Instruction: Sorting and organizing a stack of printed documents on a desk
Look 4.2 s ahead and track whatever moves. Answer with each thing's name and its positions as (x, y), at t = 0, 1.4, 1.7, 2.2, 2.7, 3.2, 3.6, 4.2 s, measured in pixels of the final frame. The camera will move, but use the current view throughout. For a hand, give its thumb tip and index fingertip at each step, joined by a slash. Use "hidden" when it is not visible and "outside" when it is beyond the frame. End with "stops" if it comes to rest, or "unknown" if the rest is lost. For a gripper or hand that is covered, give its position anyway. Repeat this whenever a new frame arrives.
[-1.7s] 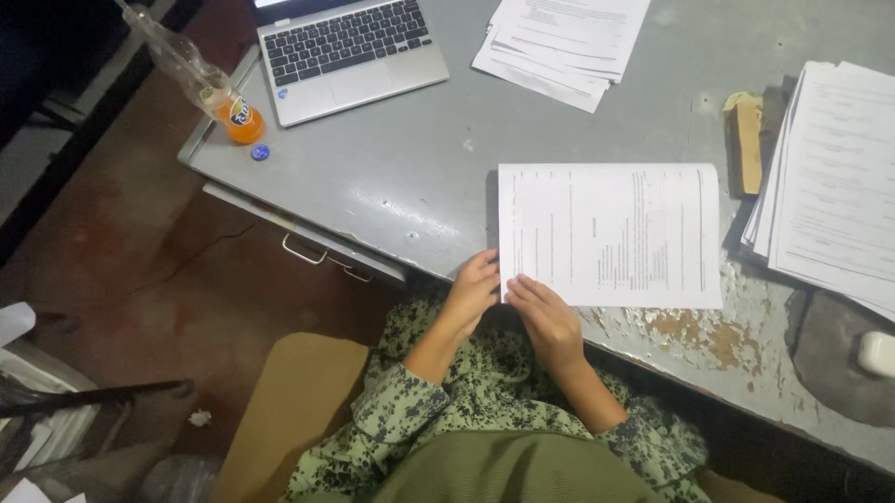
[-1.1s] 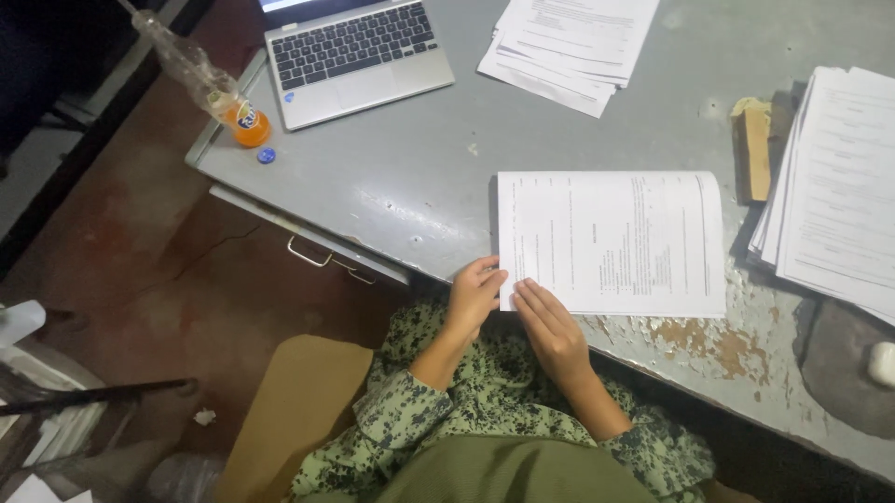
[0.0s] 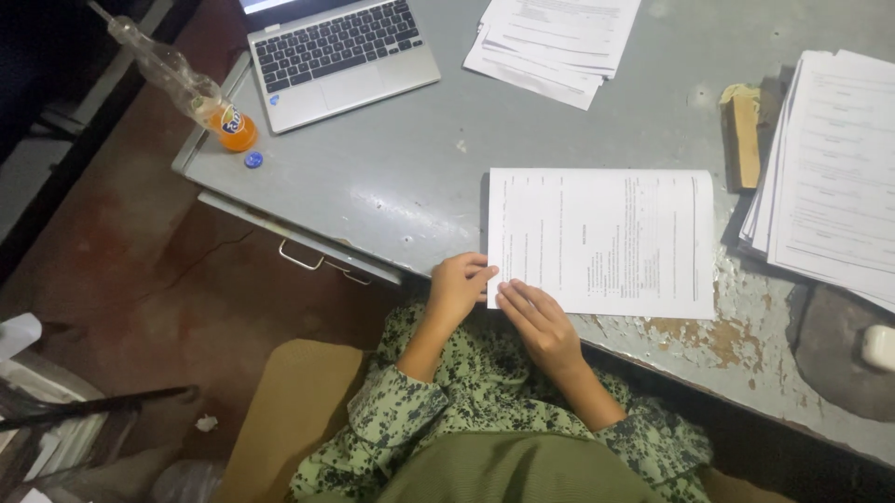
left hand: (498, 269)/(492, 261) (535, 252)/(547, 218) (534, 275)/(547, 234) (545, 235)/(534, 190) (542, 224)/(536, 181) stops
right hand: (510, 310)/(495, 296) (508, 308)/(496, 293) (505, 309)/(497, 296) (504, 307)/(497, 291) (552, 230)/(546, 205) (548, 209)/(555, 174) (545, 205)/(549, 173) (657, 186)/(681, 162)

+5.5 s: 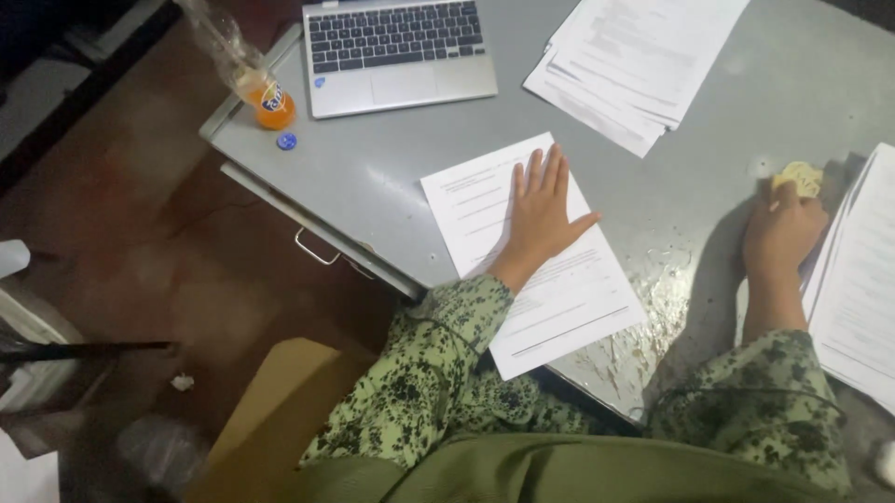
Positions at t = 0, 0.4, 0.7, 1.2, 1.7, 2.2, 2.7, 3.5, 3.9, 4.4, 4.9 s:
folded printed document: (533, 256) (531, 251) (528, 254) (526, 250) (520, 247) (544, 299) (545, 296) (546, 295) (547, 287) (539, 281) (540, 283)
wooden block: hidden hidden (619, 188) (643, 223) (692, 351) (670, 336) (647, 286) (618, 223) (639, 293) (694, 381) (680, 369)
left hand: (601, 215)/(563, 155) (555, 190)/(564, 164) (555, 189)/(562, 164) (570, 191)/(563, 163) (574, 194)/(563, 160) (601, 257)/(603, 223) (583, 244)/(593, 215) (589, 245)/(594, 207) (606, 240)/(601, 200) (619, 252)/(602, 196) (617, 266)/(601, 197)
right hand: (768, 182)/(778, 203) (611, 195)/(592, 178) (587, 189)/(564, 173) (599, 212)/(583, 211) (669, 341)/(635, 311) (638, 313)/(627, 285) (605, 221)/(592, 202) (610, 191)/(595, 170) (630, 273)/(609, 247) (667, 344)/(645, 328) (635, 322)/(637, 322)

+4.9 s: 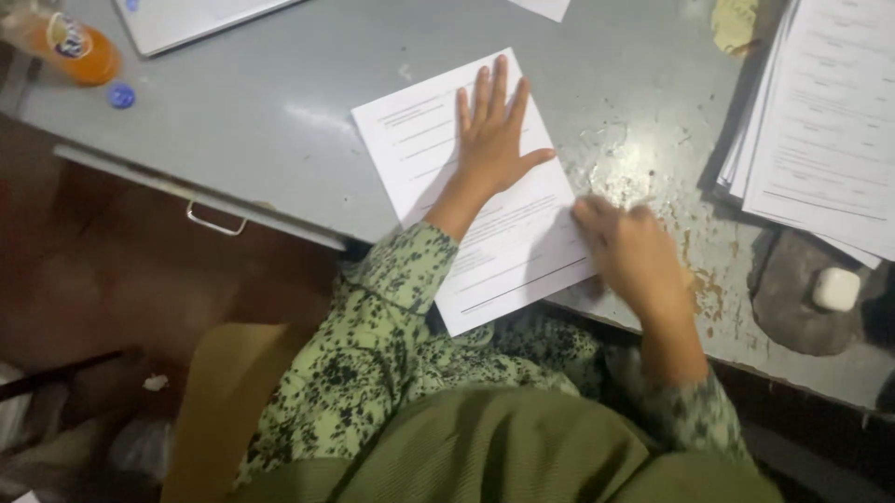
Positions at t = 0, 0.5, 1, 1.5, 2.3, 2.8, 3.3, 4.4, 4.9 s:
folded printed document: (478, 191) (485, 192) (484, 219) (479, 152) (473, 143) (478, 140) (479, 138) (495, 138) (490, 143)
wooden block: (629, 249) (624, 232) (619, 217) (588, 233) (609, 264) (618, 222) (680, 113) (583, 130) (629, 57)
left hand: (554, 152)/(525, 76) (555, 151)/(523, 77) (548, 271)/(575, 223) (522, 239)/(529, 207) (564, 306)/(551, 254) (567, 306)/(561, 256) (571, 304)/(567, 250) (539, 280)/(542, 230) (549, 289)/(541, 235)
right hand: (579, 210)/(583, 209) (634, 323)/(619, 290) (602, 198)/(617, 156) (563, 237)/(574, 202) (575, 254)/(569, 232) (582, 215)/(567, 203) (652, 88)/(634, 79) (565, 144)/(556, 117) (622, 70)/(610, 49)

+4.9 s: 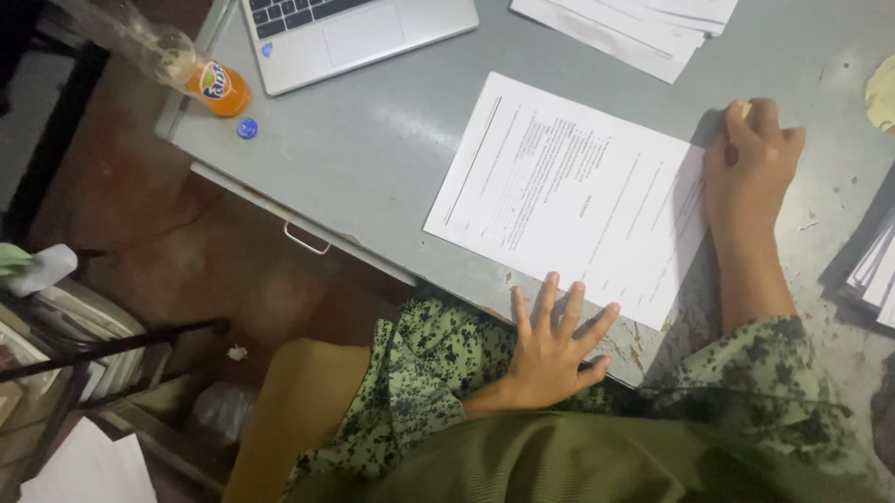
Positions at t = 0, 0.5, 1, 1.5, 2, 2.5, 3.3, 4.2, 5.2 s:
folded printed document: (573, 200) (574, 259) (577, 303) (588, 230) (595, 309) (591, 438) (520, 374) (829, 336) outside
wooden block: (748, 133) (761, 160) (733, 251) (726, 181) (780, 146) (776, 194) (776, 194) hidden (768, 185)
left hand: (616, 362)/(615, 306) (612, 351)/(615, 300) (621, 384)/(621, 331) (622, 377)/(639, 341) (611, 366)/(626, 356) (523, 340)/(571, 350) (470, 280)/(450, 250) (470, 254)/(472, 235) (520, 264)/(536, 255)
right hand: (737, 141)/(726, 118) (756, 166)/(741, 141) (715, 241)/(722, 217) (704, 190)/(715, 154) (837, 90)/(833, 70) (797, 354)/(764, 327) (609, 353)/(625, 317) (790, 348)/(813, 345) (738, 223)/(784, 186)

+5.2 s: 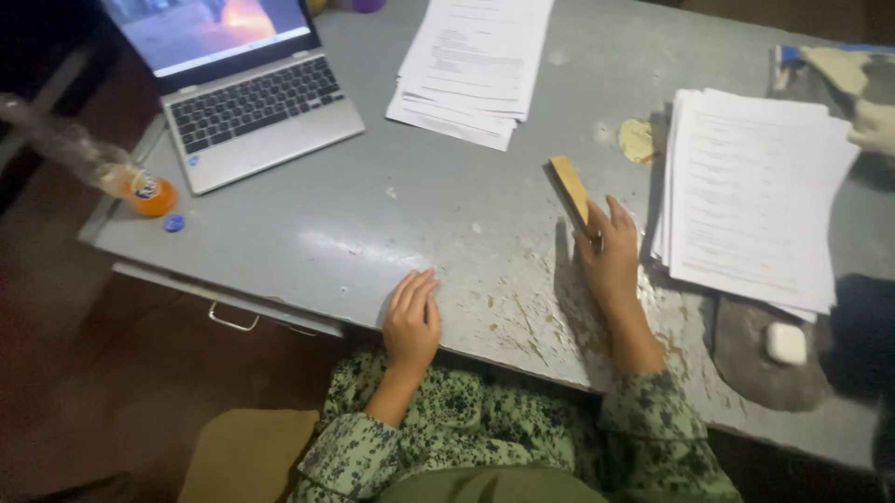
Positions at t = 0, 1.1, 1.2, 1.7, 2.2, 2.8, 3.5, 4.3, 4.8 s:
wooden block: (575, 198) (621, 193) stops
left hand: (428, 295)/(439, 284) (430, 294)/(440, 287) (430, 295)/(440, 287) (428, 295)/(439, 287) (429, 294)/(440, 287) (429, 294)/(439, 287) (429, 293)/(441, 286) (430, 290)/(439, 282) (523, 140)/(515, 122)
right hand: (576, 235)/(591, 202) (548, 211)/(540, 197) (547, 212)/(540, 196) (547, 212)/(539, 196) (546, 211)/(540, 197) (546, 210)/(540, 196) (546, 211)/(539, 195) (545, 209)/(539, 195) (546, 202)/(543, 191)

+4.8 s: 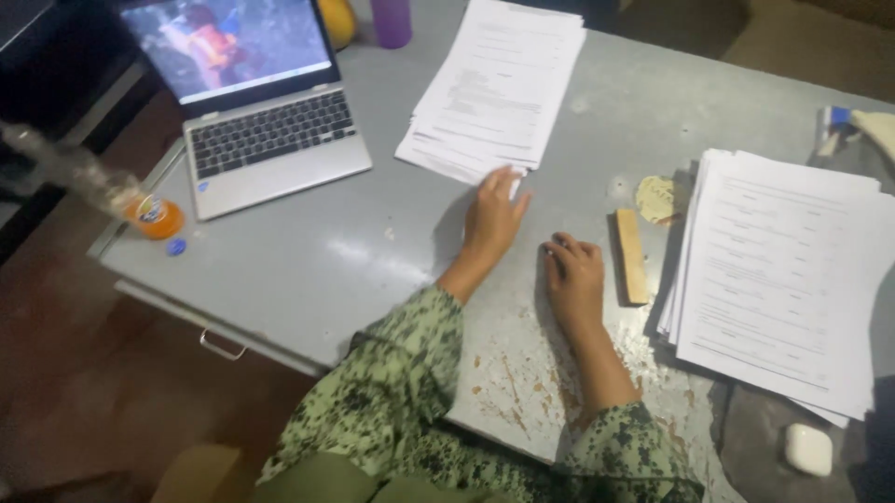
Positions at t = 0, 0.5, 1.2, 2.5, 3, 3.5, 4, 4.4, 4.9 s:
folded printed document: (501, 81) (501, 81) (498, 78) (445, 370) (445, 379) (446, 384) (434, 386) (448, 394) (454, 383)
left hand: (527, 193)/(520, 174) (539, 163)/(517, 133) (511, 141)/(516, 131) (374, 403)/(364, 406) (367, 407)/(368, 399) (344, 385)/(365, 393) (343, 379)/(362, 406) (370, 428)/(372, 414) (318, 373)/(314, 356)
right hand: (548, 257)/(546, 246) (549, 259)/(545, 245) (546, 253)/(542, 244) (506, 309)/(518, 254) (504, 302)/(518, 263) (524, 291)/(520, 282) (525, 297)/(518, 291) (556, 272)/(552, 266) (660, 256)/(646, 245)

